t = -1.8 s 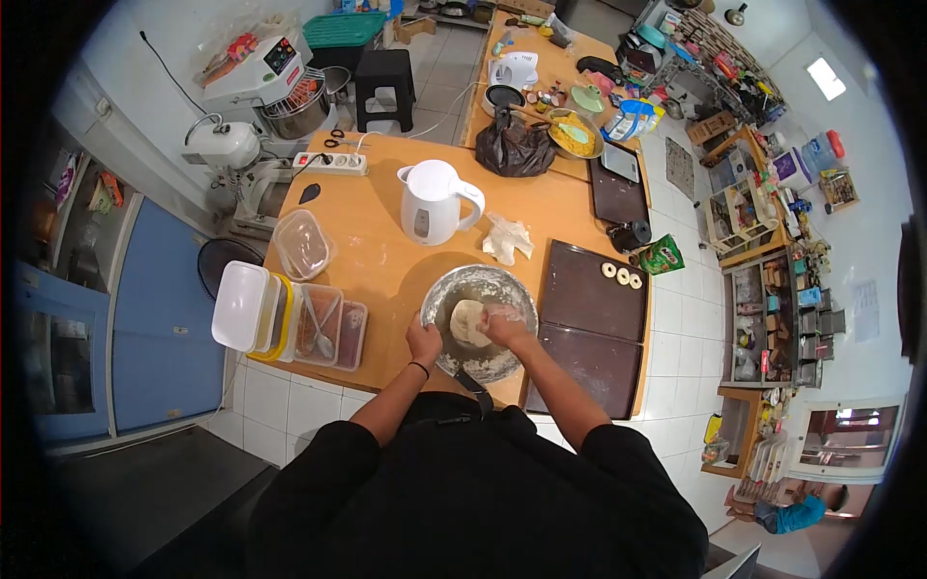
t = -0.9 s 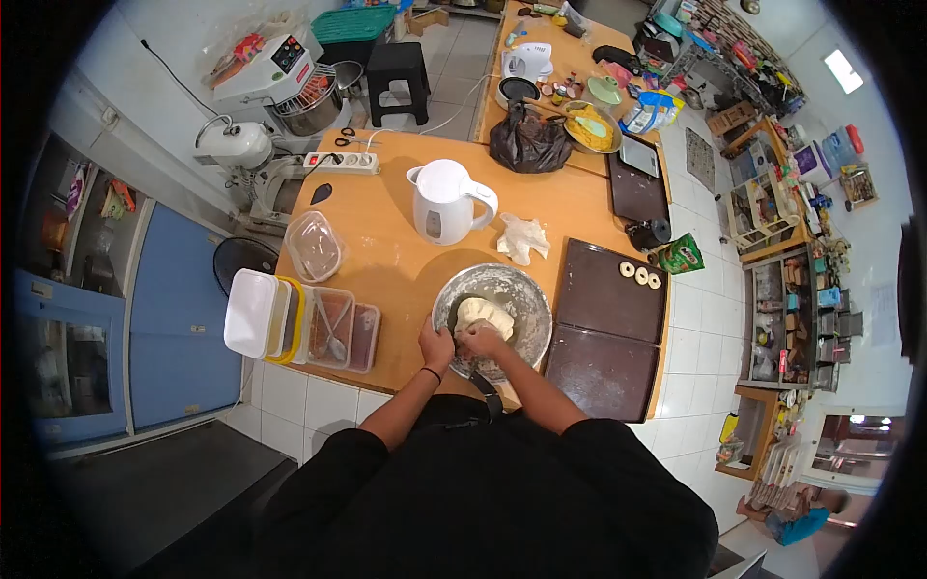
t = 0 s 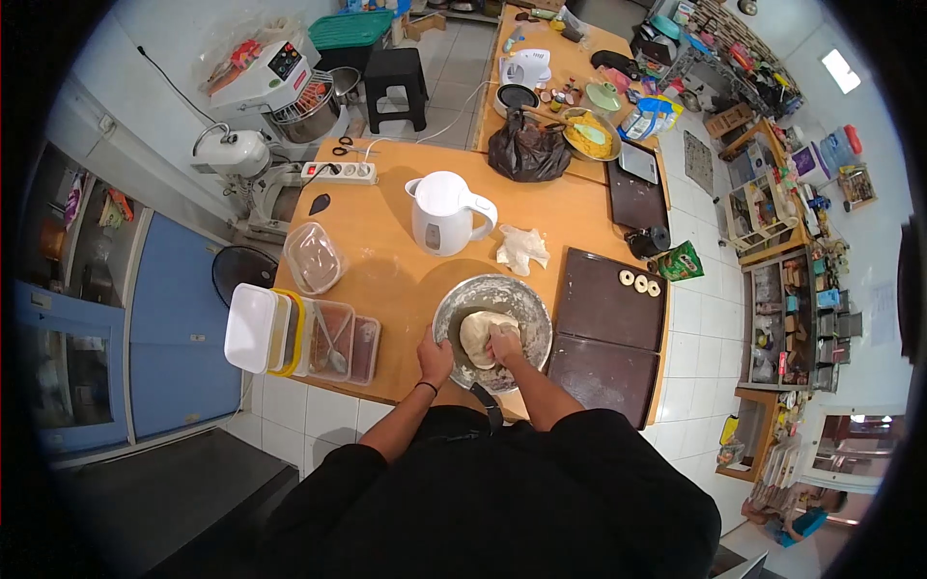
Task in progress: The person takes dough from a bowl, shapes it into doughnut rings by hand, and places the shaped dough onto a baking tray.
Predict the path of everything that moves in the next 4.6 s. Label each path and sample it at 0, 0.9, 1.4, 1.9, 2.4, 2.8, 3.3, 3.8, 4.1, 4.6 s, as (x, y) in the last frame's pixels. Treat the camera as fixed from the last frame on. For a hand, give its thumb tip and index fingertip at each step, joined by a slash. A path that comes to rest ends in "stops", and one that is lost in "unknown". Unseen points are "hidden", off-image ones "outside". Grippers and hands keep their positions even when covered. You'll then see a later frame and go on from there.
right hand: (489, 324)/(487, 340) (461, 315)/(464, 327) (451, 324)/(455, 330) (464, 352)/(473, 362) (473, 336)/(466, 351) (479, 327)/(479, 349) (468, 325)/(474, 342) (477, 341)/(483, 300) (473, 351)/(477, 303) (472, 340)/(481, 316)

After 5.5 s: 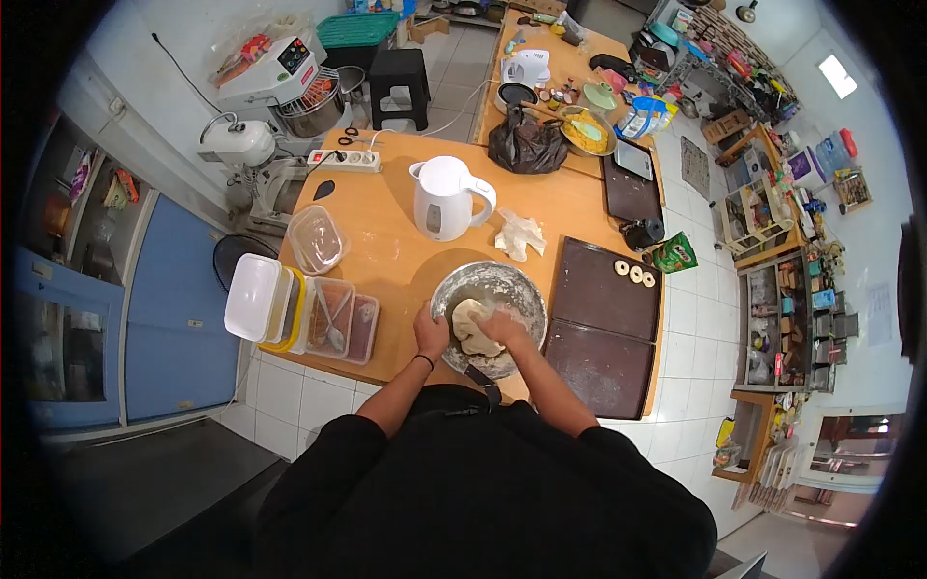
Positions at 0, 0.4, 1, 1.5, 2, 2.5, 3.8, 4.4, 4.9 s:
left hand: (438, 313)/(436, 300) (440, 313)/(437, 299) (438, 314)/(435, 299) (438, 314)/(436, 298) (439, 313)/(435, 299) (441, 314)/(438, 301) (441, 315)/(436, 301) (472, 323)/(460, 285) (494, 338)/(480, 293)
right hand: (471, 314)/(493, 302) (461, 313)/(482, 289) (471, 315)/(483, 293) (484, 324)/(480, 295) (479, 321)/(478, 302) (480, 324)/(484, 307) (494, 321)/(494, 308) (483, 326)/(486, 309) (484, 308)/(485, 296)

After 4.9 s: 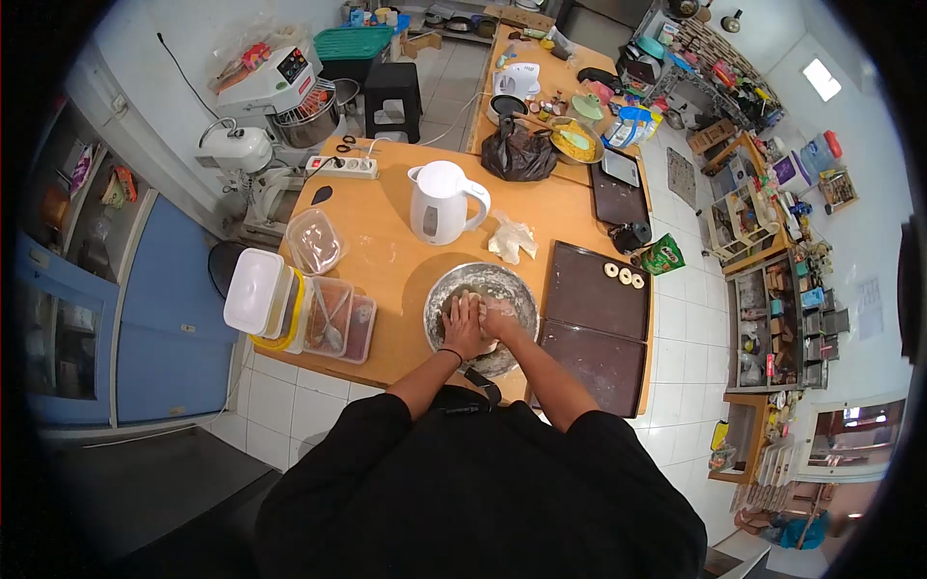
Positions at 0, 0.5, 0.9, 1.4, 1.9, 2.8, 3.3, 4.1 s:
large lump of dough: (475, 318) (478, 314) (482, 318) (486, 321) (491, 319) (495, 356) stops
left hand: (490, 336)/(475, 293) (476, 326)/(469, 296) (481, 324)/(473, 295) (482, 321)/(474, 294) (482, 323)/(475, 294) (468, 286)/(465, 282) (469, 289)/(471, 288) (462, 272)/(488, 263)
right hand: (479, 308)/(480, 296) (469, 304)/(473, 303) (475, 308)/(478, 307) (479, 322)/(490, 322) (500, 296)/(490, 306) (512, 296)/(503, 298) (510, 295)/(507, 282) (466, 296)/(487, 266)

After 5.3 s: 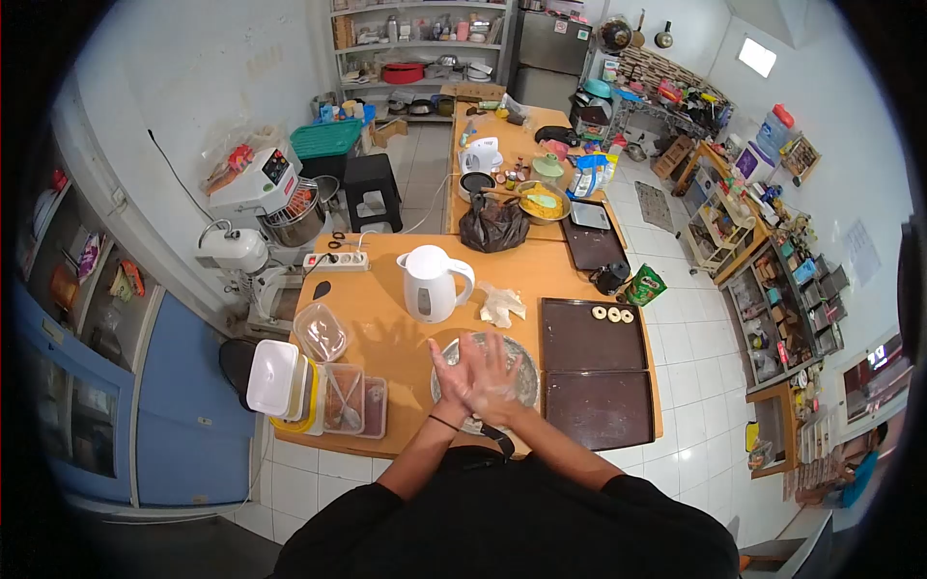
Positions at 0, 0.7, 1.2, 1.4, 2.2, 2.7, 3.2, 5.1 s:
left hand: (430, 343)/(478, 321) (464, 352)/(501, 337) (459, 352)/(495, 349) (483, 365)/(504, 353) (460, 342)/(484, 330) (478, 355)/(499, 340) (478, 351)/(510, 339) (460, 346)/(486, 329)
right hand: (465, 363)/(485, 324) (494, 345)/(511, 313) (472, 376)/(476, 343) (474, 363)/(481, 332) (481, 363)/(489, 334) (472, 367)/(478, 341) (475, 369)/(478, 338) (465, 356)/(463, 325)

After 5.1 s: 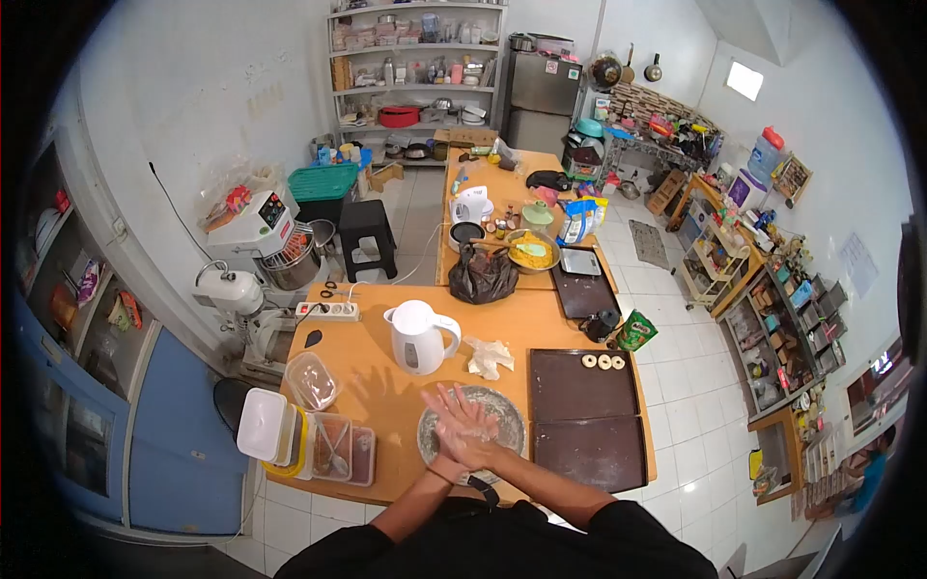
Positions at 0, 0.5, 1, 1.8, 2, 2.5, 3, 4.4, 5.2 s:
left hand: (442, 403)/(469, 385) (440, 395)/(475, 374) (418, 395)/(455, 372) (435, 391)/(479, 375) (422, 392)/(464, 370) (448, 404)/(495, 395) (445, 388)/(485, 377) (432, 371)/(471, 348) (443, 376)/(465, 344)
right hand: (444, 415)/(444, 384) (460, 390)/(467, 362) (441, 414)/(442, 380) (454, 390)/(466, 355) (453, 390)/(466, 354) (450, 419)/(459, 386) (465, 420)/(474, 381) (469, 403)/(471, 352) (463, 377)/(470, 334)

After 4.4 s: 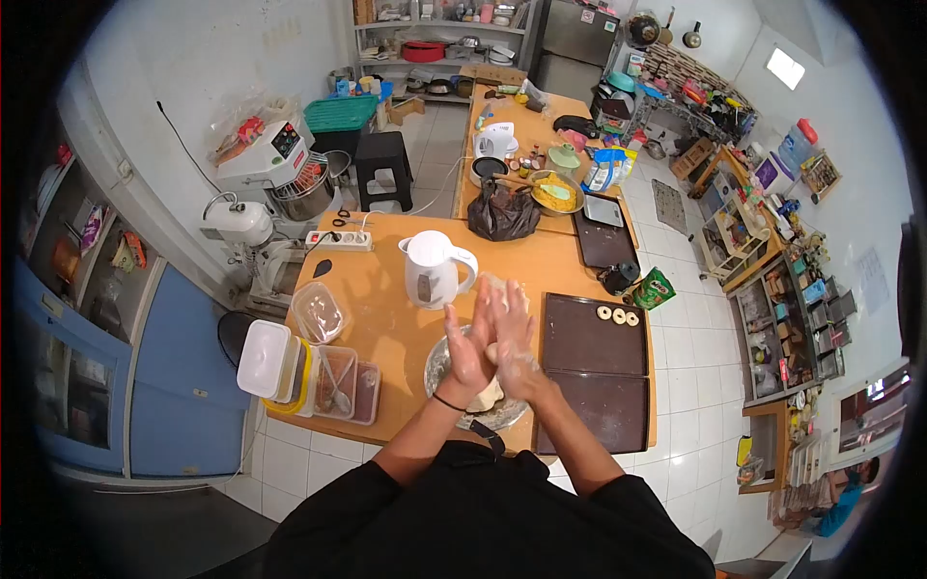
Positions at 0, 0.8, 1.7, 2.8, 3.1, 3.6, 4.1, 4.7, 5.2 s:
left hand: (450, 304)/(493, 283) (462, 311)/(487, 279) (438, 310)/(456, 279) (428, 311)/(487, 293) (433, 311)/(490, 293) (436, 310)/(488, 289) (449, 313)/(506, 301) (444, 318)/(503, 302) (450, 317)/(512, 307)
right hand: (490, 343)/(494, 287) (485, 314)/(495, 268) (443, 337)/(453, 287) (476, 291)/(479, 267) (482, 292)/(487, 268) (502, 294)/(496, 275) (522, 294)/(509, 275) (496, 323)/(492, 299) (503, 310)/(497, 286)

